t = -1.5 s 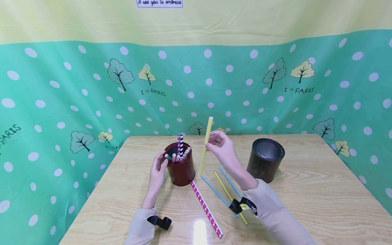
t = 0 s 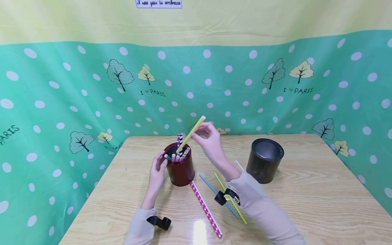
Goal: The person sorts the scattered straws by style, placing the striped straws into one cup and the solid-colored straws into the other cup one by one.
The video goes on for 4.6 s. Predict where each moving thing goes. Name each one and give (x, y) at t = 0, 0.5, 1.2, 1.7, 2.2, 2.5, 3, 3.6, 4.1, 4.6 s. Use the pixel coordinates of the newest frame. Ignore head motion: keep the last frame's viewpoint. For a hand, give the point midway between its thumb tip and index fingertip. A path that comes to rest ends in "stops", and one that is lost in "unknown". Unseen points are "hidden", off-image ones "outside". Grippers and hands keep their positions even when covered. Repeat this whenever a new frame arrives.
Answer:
yellow patterned straw: (190, 135) (179, 150) stops
right hand: (191, 132) (191, 136) (194, 158) (191, 172) (191, 185) (191, 191) (192, 195) (191, 197) (191, 200) (192, 203)

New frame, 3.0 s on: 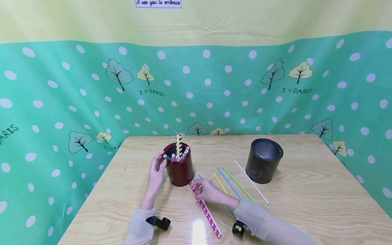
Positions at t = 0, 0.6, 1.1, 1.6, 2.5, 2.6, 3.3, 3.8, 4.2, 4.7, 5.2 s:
pink polka-dot straw: (205, 209) (204, 210) (206, 209) (207, 209) (207, 199) (207, 199) (203, 187) (201, 168) (198, 152) (196, 136) (189, 137)
right hand: (191, 195) (191, 197) (191, 200) (191, 203) (193, 190) (193, 189) (194, 179) (197, 162) (197, 145) (197, 129) (190, 131)

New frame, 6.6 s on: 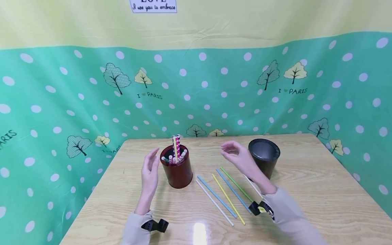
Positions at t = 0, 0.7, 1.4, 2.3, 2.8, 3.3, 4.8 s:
white straw: (214, 202) (214, 202) (214, 202) (215, 202) (213, 205) (213, 203) (223, 178)
left hand: (154, 154) (193, 168) (215, 189) (213, 201) (212, 204) (211, 207) (221, 179)
right hand: (220, 150) (260, 156) (270, 161) stops

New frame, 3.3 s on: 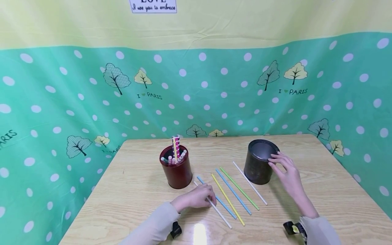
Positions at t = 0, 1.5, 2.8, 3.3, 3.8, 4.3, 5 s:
white straw: (213, 204) (222, 179) (239, 140) (249, 144) (266, 156) stops
left hand: (211, 208) (221, 180) (239, 142) (248, 144) (251, 147) (242, 158) (229, 174)

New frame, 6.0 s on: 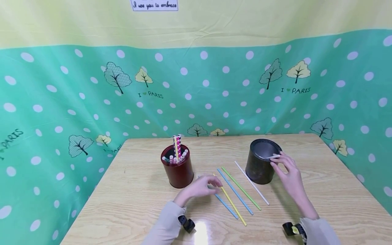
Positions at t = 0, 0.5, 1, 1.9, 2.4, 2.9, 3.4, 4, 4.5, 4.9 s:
blue straw: (219, 197) (218, 197) (218, 197) (218, 198) (218, 196) (220, 188) (223, 180) (228, 169) (233, 157) (239, 150)
left hand: (219, 192) (217, 196) (217, 200) (216, 203) (217, 200) (220, 192) (225, 183) (231, 170) (234, 158) (238, 151)

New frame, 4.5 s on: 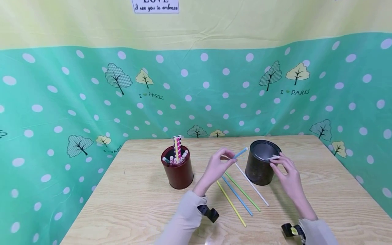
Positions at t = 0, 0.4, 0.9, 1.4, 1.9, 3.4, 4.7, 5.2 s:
blue straw: (233, 158) (239, 151) (243, 142) (249, 140) (253, 143) (258, 155) stops
left hand: (234, 159) (239, 152) (242, 142) (248, 141) (251, 143) (236, 165) (228, 186) (229, 194)

